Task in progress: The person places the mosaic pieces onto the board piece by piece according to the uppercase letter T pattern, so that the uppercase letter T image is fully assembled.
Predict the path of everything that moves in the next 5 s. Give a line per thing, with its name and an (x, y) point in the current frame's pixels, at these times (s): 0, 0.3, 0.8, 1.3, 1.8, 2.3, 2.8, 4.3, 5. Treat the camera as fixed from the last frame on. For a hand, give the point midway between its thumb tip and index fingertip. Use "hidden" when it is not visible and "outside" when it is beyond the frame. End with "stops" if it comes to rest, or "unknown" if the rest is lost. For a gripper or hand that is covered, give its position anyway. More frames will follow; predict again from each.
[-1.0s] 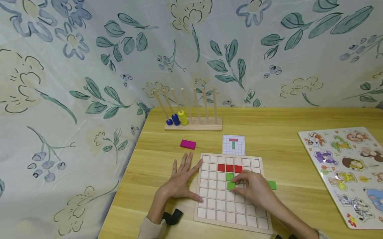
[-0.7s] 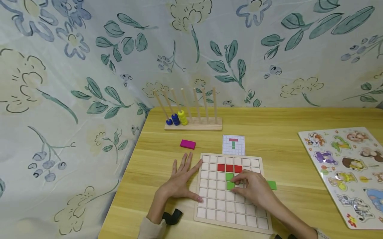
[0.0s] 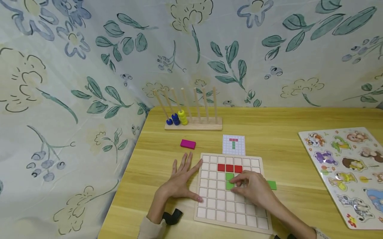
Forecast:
green square mosaic tile: (272, 185) (272, 185) (272, 185) (272, 185) (272, 185) (272, 185) (273, 186) (232, 198) (232, 198)
right hand: (234, 189) (236, 187) (270, 179) (282, 183) (278, 186) (277, 187) (278, 187) (236, 201) (236, 202)

